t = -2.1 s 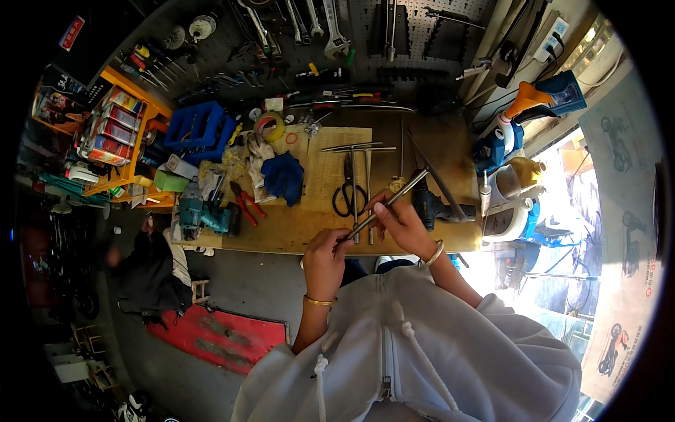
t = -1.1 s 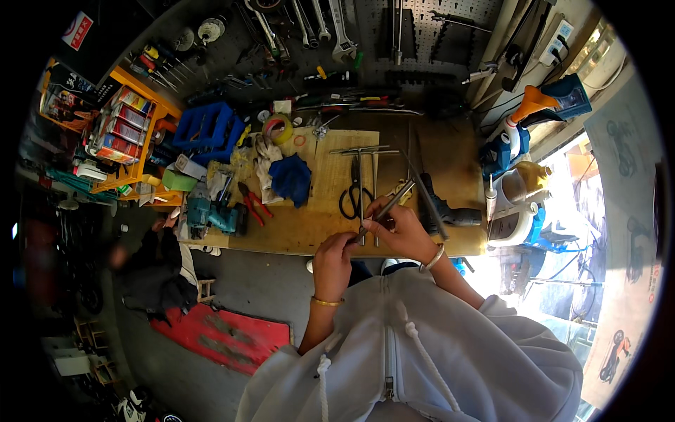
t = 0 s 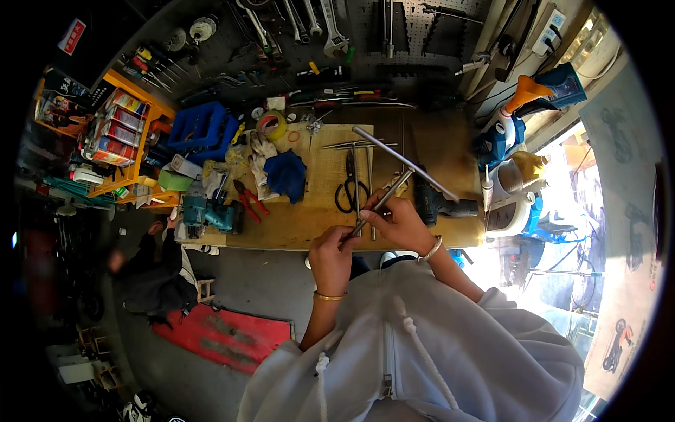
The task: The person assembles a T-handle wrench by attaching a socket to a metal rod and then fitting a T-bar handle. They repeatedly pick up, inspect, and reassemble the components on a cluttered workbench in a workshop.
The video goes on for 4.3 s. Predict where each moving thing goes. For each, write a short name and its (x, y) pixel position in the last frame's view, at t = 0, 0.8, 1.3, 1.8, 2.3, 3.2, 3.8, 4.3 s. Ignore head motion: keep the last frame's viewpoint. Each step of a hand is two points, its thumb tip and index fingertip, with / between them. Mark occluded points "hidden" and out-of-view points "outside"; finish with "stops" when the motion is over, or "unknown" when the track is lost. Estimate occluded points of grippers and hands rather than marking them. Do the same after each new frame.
steel T-handle socket wrench: (378, 206) (382, 202) (381, 205) (383, 205) (381, 200) (390, 196) stops
left hand: (355, 238)/(349, 230) (351, 233)/(353, 223) (352, 233)/(350, 223) (354, 234)/(352, 225) (350, 231)/(352, 219) (361, 231)/(358, 222) (365, 229)/(365, 215) (364, 230)/(362, 222)
right hand: (367, 213)/(372, 212) (390, 195)/(384, 195) (395, 194)/(387, 193) (398, 196)/(390, 193) (380, 209)/(382, 193) (387, 204)/(388, 191) stops

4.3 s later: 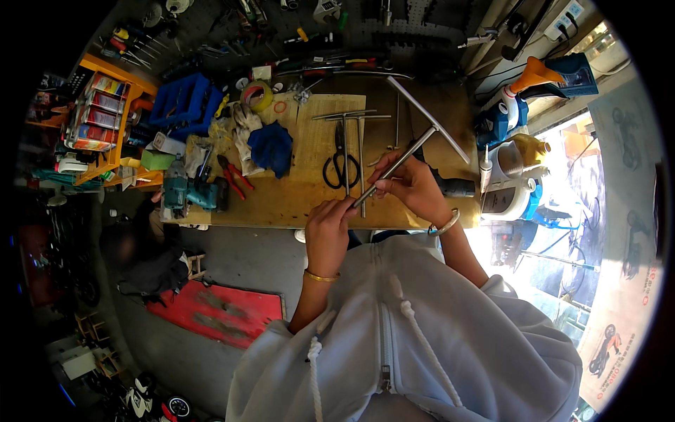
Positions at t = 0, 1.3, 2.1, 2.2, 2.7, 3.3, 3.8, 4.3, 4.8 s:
steel T-handle socket wrench: (387, 174) (389, 176) (395, 179) (395, 179) (392, 177) (382, 163) (368, 155) (380, 153) (386, 133)
left hand: (352, 212)/(351, 203) (360, 208)/(353, 203) (364, 219)/(368, 201) (364, 219)/(366, 205) (361, 215)/(357, 207) (352, 206)/(355, 199) (349, 202)/(350, 195) (360, 200)/(358, 191) (361, 192)/(360, 178)
right hand: (379, 184)/(380, 167) (379, 191)/(382, 172) (392, 191)/(394, 172) (393, 192)/(393, 169) (391, 189)/(386, 163) (372, 180)/(380, 163) (357, 175)/(358, 163) (370, 173)/(369, 163) (379, 148)/(376, 146)

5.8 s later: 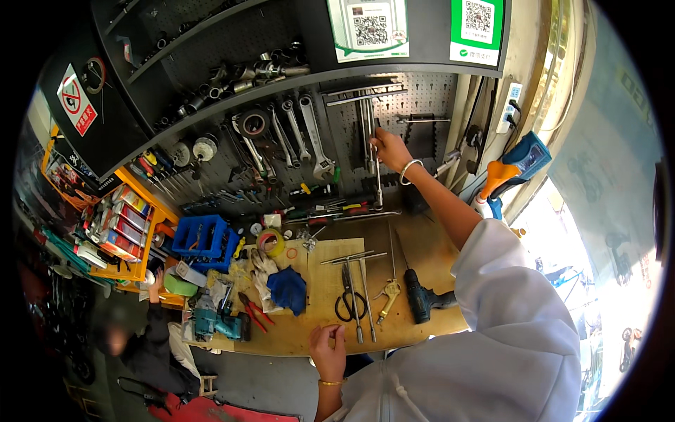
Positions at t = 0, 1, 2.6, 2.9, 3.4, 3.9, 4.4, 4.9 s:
steel T-handle socket wrench: (374, 146) (365, 135) (367, 135) (367, 131) (367, 130) (369, 153) stops
left hand: (342, 328)/(339, 331) (321, 338)/(318, 340) (319, 336)/(315, 339) (321, 336)/(319, 338) (326, 337)/(324, 340) (327, 335)/(326, 335) (328, 330)/(328, 333) (330, 338)/(328, 334)
right hand: (371, 141)/(375, 143) (366, 133)/(370, 132) (369, 128)/(373, 128) (366, 127)/(371, 125) (369, 134)/(371, 132) (382, 215)/(384, 222) (389, 282)/(388, 282) (358, 304)/(366, 311)

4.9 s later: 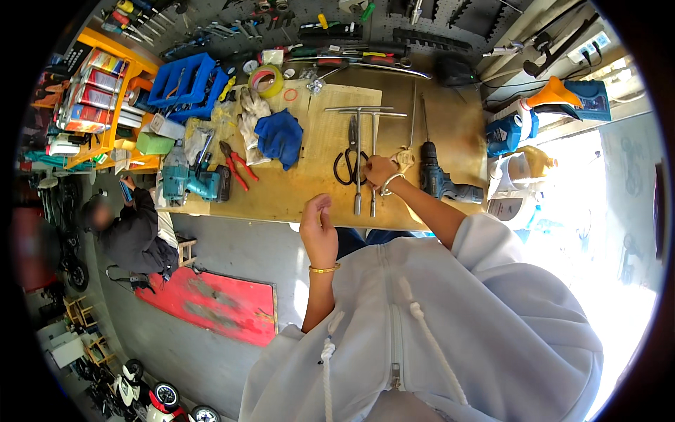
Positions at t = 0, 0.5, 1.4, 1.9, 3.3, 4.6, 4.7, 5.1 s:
steel T-handle socket wrench: (359, 157) (359, 159) (405, 126) (412, 142) (451, 195) (445, 170) (449, 167) (430, 158)
left hand: (327, 205)/(325, 199) (320, 225)/(311, 213) (377, 183)/(374, 156) (367, 193)/(368, 170) (385, 220)/(381, 209) (379, 202)/(374, 197) (380, 202)/(376, 195) (370, 206)/(368, 197)
right hand: (362, 167)/(370, 177) (354, 159)/(365, 163) (378, 161)/(386, 160) (378, 182)/(385, 176) (434, 162)/(422, 169) (389, 191)/(383, 191) (391, 189)/(384, 189) (385, 185)/(381, 184)

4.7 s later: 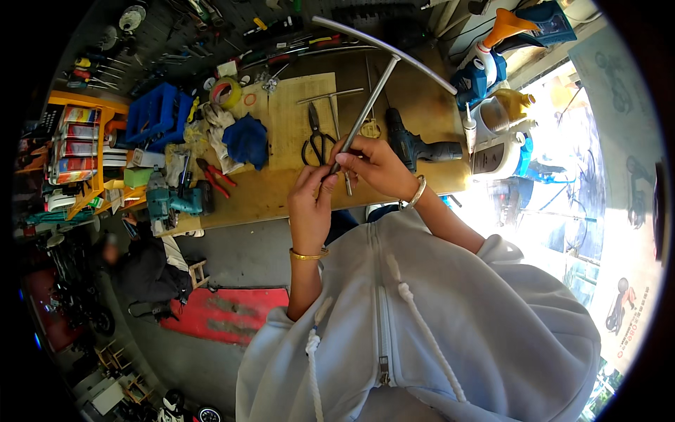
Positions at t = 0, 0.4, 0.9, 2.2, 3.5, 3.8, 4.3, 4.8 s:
steel T-handle socket wrench: (363, 115) (349, 113) (353, 125) (365, 142) (346, 155) (347, 163) (360, 171) (363, 163)
left hand: (333, 176)/(330, 170) (328, 183)/(325, 174) (323, 179)/(315, 172) (349, 180)/(345, 174) (337, 160)/(353, 145) (334, 164)/(347, 157) (352, 168)/(365, 167) (356, 160)/(373, 160)
right hand: (339, 159)/(334, 161) (331, 157)/(330, 157) (336, 151)/(332, 152) (355, 163)/(356, 159) (352, 144)/(340, 143) (348, 150)/(338, 149) (360, 152)/(354, 149) (371, 141)/(363, 141)

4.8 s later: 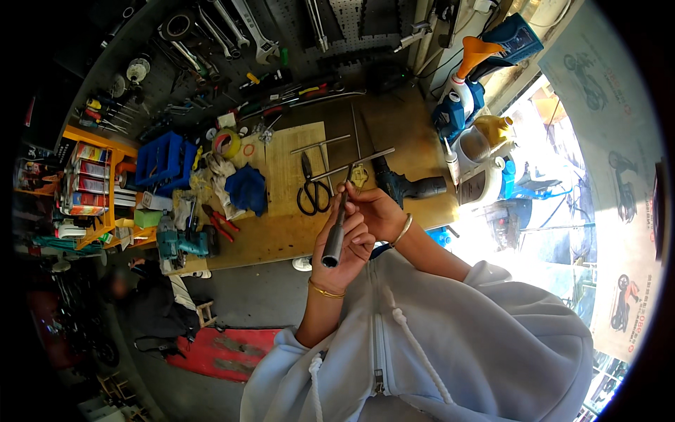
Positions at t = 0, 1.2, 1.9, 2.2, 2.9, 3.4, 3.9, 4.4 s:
steel T-handle socket wrench: (343, 208) (335, 178) (325, 168) (333, 156) (321, 22) (323, 20) (334, 18) (321, 17)
left hand: (336, 206)/(348, 205) (338, 214)/(334, 205) (329, 207)/(325, 196) (335, 203)/(324, 182) (305, 213)/(300, 198) (300, 216)/(294, 201) (307, 210)/(302, 201) (336, 193)/(330, 192)
right hand: (351, 187)/(343, 188) (326, 201)/(344, 194) (319, 192)/(332, 187) (329, 162)/(342, 158) (314, 24)/(327, 24) (314, 19)/(327, 21) (317, 18)/(332, 18) (313, 16)/(326, 13)

